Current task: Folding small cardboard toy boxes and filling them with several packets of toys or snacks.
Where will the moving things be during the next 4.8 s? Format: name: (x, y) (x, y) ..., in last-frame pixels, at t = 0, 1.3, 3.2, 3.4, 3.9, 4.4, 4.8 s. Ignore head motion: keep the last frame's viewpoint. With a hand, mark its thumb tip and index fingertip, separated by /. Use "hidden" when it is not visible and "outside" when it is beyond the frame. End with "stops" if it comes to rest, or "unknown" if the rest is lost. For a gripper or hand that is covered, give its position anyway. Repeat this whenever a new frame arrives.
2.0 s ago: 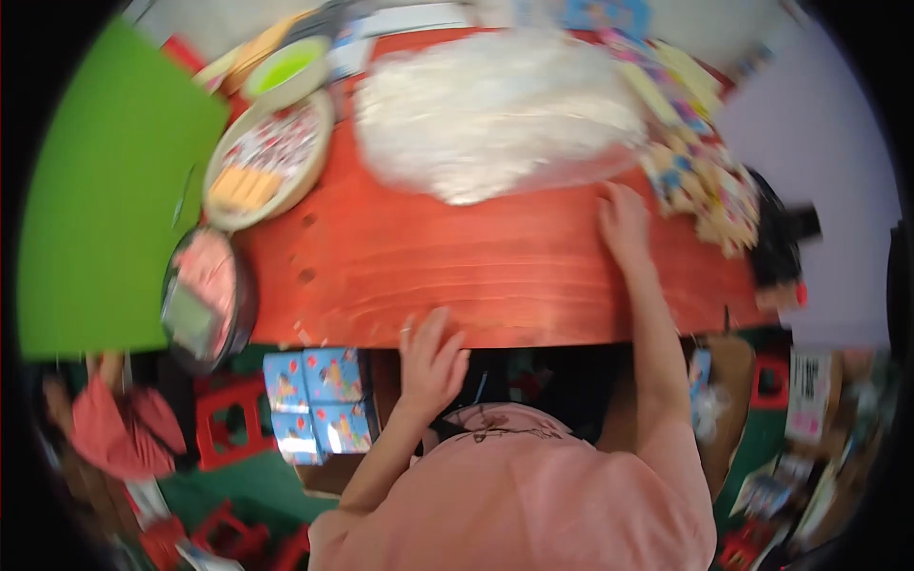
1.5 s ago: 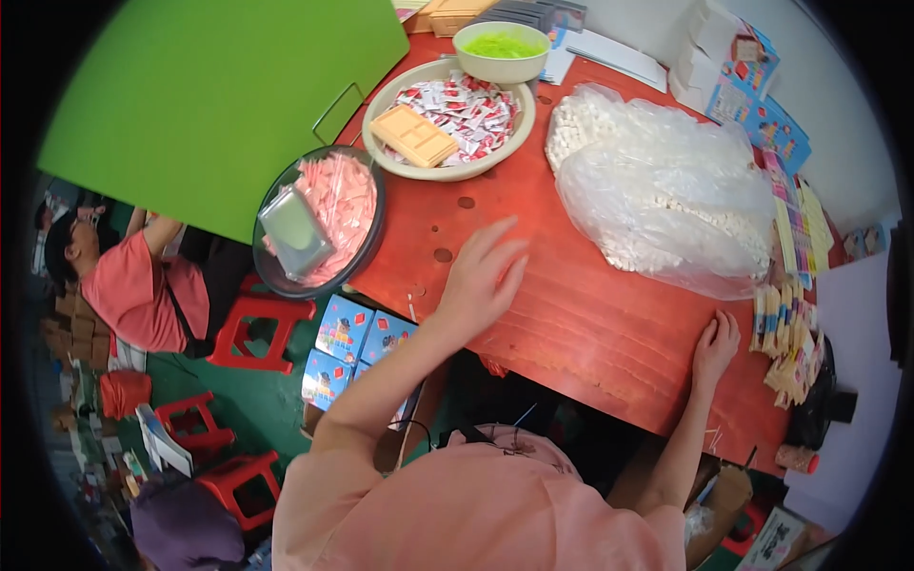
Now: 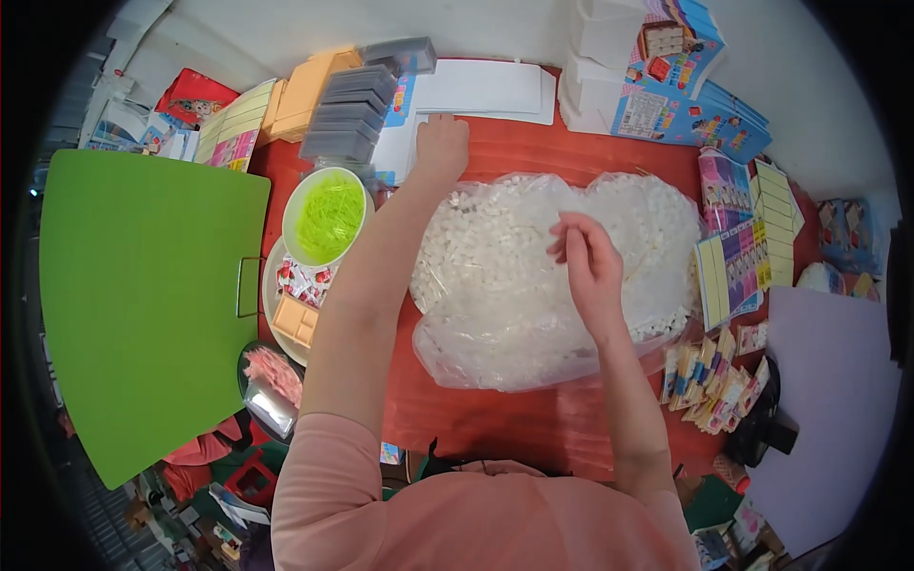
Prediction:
blue printed cardboard toy box: hidden hidden (678, 213) (688, 292) (609, 323) (540, 446) (494, 507)
left hand: (455, 142)/(454, 137) (269, 13)/outside (529, 242)/(554, 221) (571, 318)/(575, 300) (530, 308)/(538, 313) (508, 449)/(518, 439) (505, 530)/(495, 506)
right hand: (571, 234)/(561, 218) (517, 71)/(514, 81) unknown

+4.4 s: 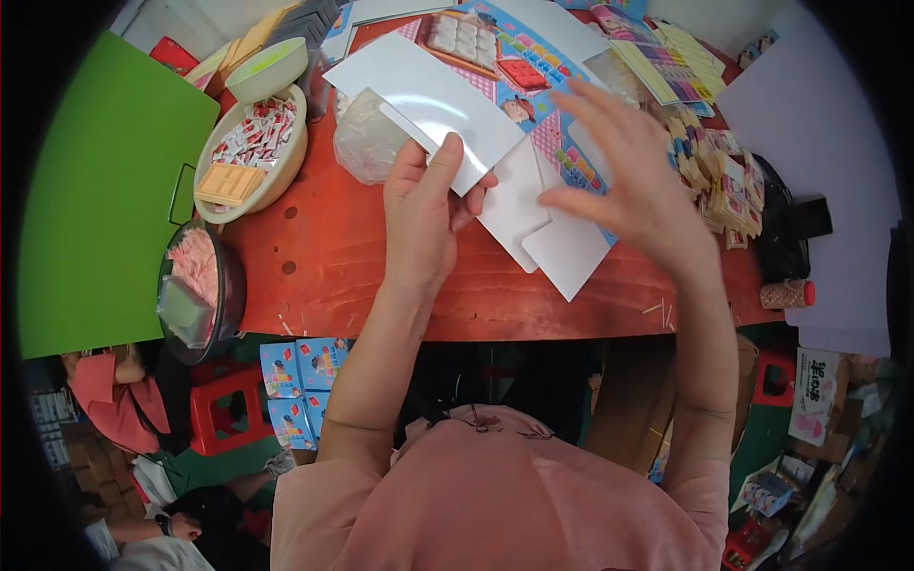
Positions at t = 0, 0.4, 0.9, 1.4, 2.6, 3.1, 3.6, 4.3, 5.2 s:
blue printed cardboard toy box: (500, 121) (448, 183) (606, 472) (635, 557) (584, 400) (574, 436) (579, 443) (572, 450) (559, 446)
left hand: (453, 133)/(467, 134) (505, 322)/(458, 226) (480, 505)/(463, 432) outside (571, 371)/(583, 350) (576, 373)/(595, 371) (574, 387)/(589, 387) (567, 389)/(577, 379) (591, 398)/(583, 395)
right hand: (571, 163)/(570, 94) (501, 269)/(484, 229) (759, 440)/(787, 414) (733, 567)/(734, 558) (647, 392)/(644, 378) (628, 408)/(623, 392) (633, 414)/(617, 395) (588, 404)/(585, 391) (596, 408)/(598, 400)

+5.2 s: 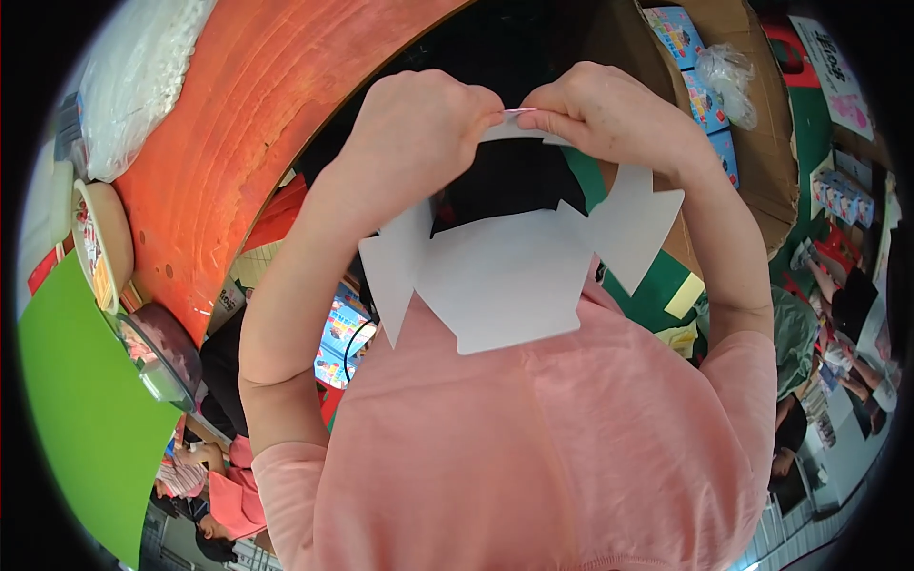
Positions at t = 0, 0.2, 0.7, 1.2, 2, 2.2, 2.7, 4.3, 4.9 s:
blue printed cardboard toy box: (511, 207) (511, 195) (514, 201) (535, 217) (525, 237) (524, 240) (513, 235) (491, 203) (484, 193)
left hand: (492, 110)/(484, 116) (488, 100)/(483, 106) (516, 104)/(522, 89) (524, 130)/(613, 119) (592, 149)/(604, 147) (590, 159)/(590, 151) (596, 165)/(598, 148) (459, 177)/(416, 95) (465, 166)/(406, 86)
right hand: (526, 121)/(531, 111) (603, 53)/(564, 48) (579, 159)/(633, 114) (588, 198)/(614, 142) (614, 176)/(592, 157) (606, 190)/(598, 159) (566, 214)/(587, 166) (547, 158)/(557, 83) (512, 154)/(465, 105)

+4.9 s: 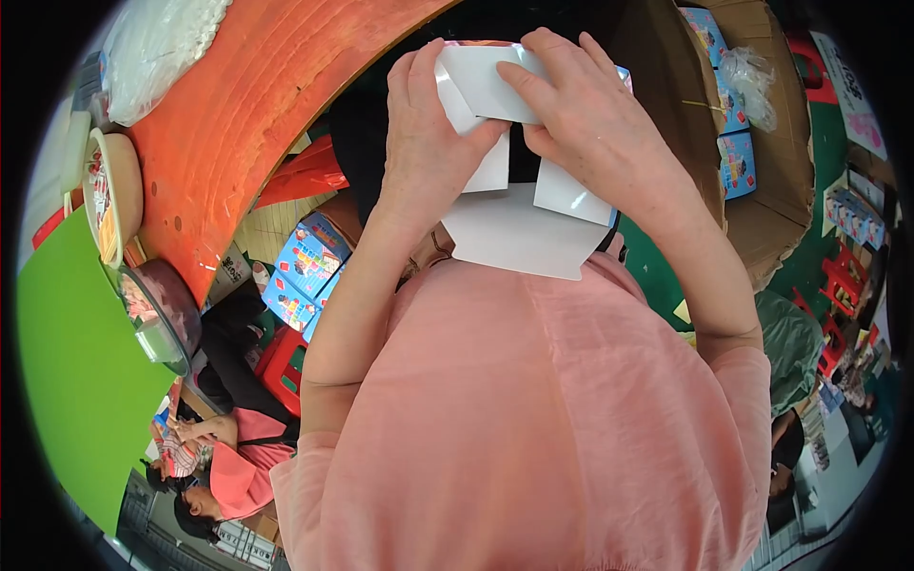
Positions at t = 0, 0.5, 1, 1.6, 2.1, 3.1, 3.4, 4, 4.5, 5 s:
blue printed cardboard toy box: (517, 150) (544, 145) (552, 140) (556, 149) (558, 156) (554, 156) (552, 164) (556, 153) (570, 167) (585, 176)
left hand: (498, 126)/(448, 40) (504, 111)/(514, 39) (513, 100)/(528, 33) (571, 132)/(568, 44) (556, 116)/(539, 43) (533, 109)/(544, 55) (512, 92)/(519, 54) (489, 74)/(483, 41) (521, 93)/(518, 63) (556, 121)/(560, 90)
right hand: (546, 115)/(505, 61) (603, 203)/(606, 159) (604, 183)/(605, 161) (606, 185)/(599, 168) (597, 190)/(593, 171) (579, 134)/(571, 61) (587, 146)/(578, 82) (604, 278)/(596, 247) (616, 220)/(614, 184) (610, 201)/(627, 166)

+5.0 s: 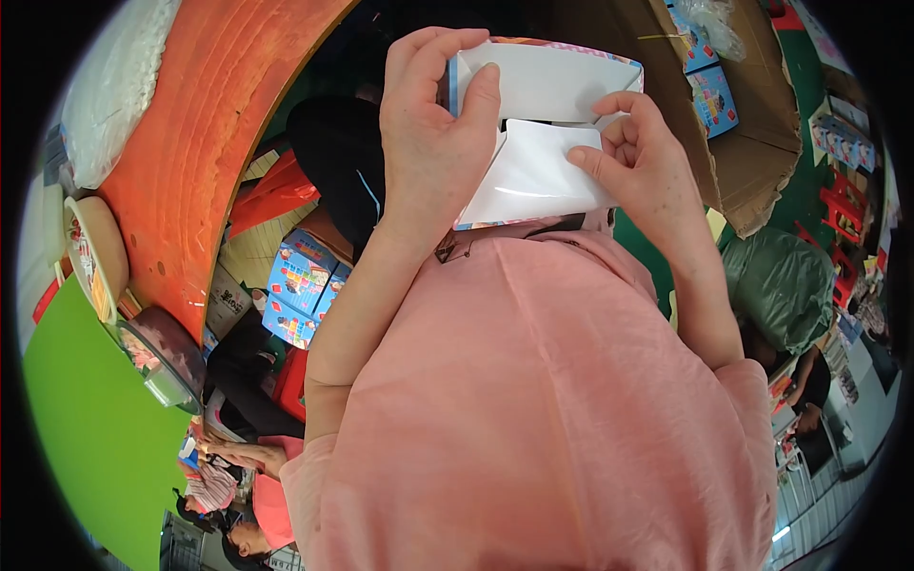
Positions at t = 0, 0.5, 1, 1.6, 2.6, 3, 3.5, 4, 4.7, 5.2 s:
blue printed cardboard toy box: (540, 131) (545, 134) (545, 128) (552, 132) (552, 137) (561, 138) (551, 145) (543, 143) (529, 140) (507, 131)
left hand: (491, 79)/(487, 46) (495, 104)/(526, 59) (484, 90)/(518, 63) (466, 90)/(522, 56) (504, 123)/(535, 84) (518, 125)/(544, 86) (512, 128)/(539, 93) (514, 133)/(525, 118) (459, 107)/(428, 34) (435, 94)/(400, 53)
right hand: (575, 153)/(587, 113) (573, 162)/(582, 141) (545, 167)/(548, 165) (567, 177)/(566, 149) (603, 213)/(590, 163) (602, 198)/(590, 151) (581, 191)/(603, 188) (578, 164)/(593, 171) (563, 146)/(613, 104) (579, 131)/(587, 93)

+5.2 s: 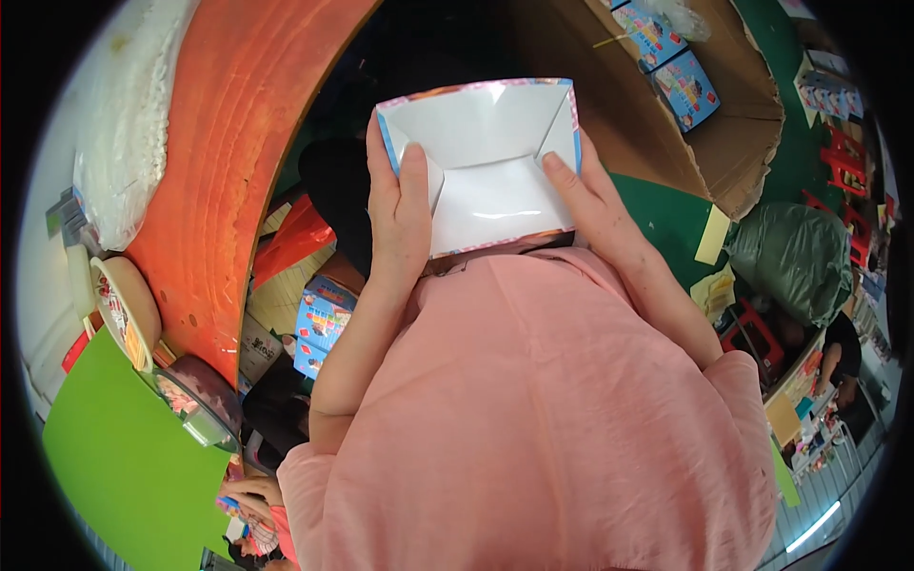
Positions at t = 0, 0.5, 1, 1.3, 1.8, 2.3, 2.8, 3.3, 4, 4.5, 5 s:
blue printed cardboard toy box: (483, 167) (541, 176) hidden (182, 47) (184, 25) (184, 41) (189, 41) (198, 34) (195, 28) (184, 41) (186, 35)
stack of yellow and pink toy packets: hidden hidden hidden hidden hidden hidden hidden hidden hidden (128, 45) (202, 38)
left hand: (411, 147)/(377, 112) (423, 249)/(291, 139) (299, 214)/(74, 235) (250, 107)/(207, 110) (222, 71)/(163, 117) (233, 81)/(189, 107) (244, 91)/(199, 105) (249, 87)/(202, 106) (215, 72)/(174, 96) (172, 123)/(157, 127) (218, 101)/(173, 110)
right hand: (547, 155)/(555, 114) (648, 187)/(670, 82) unknown

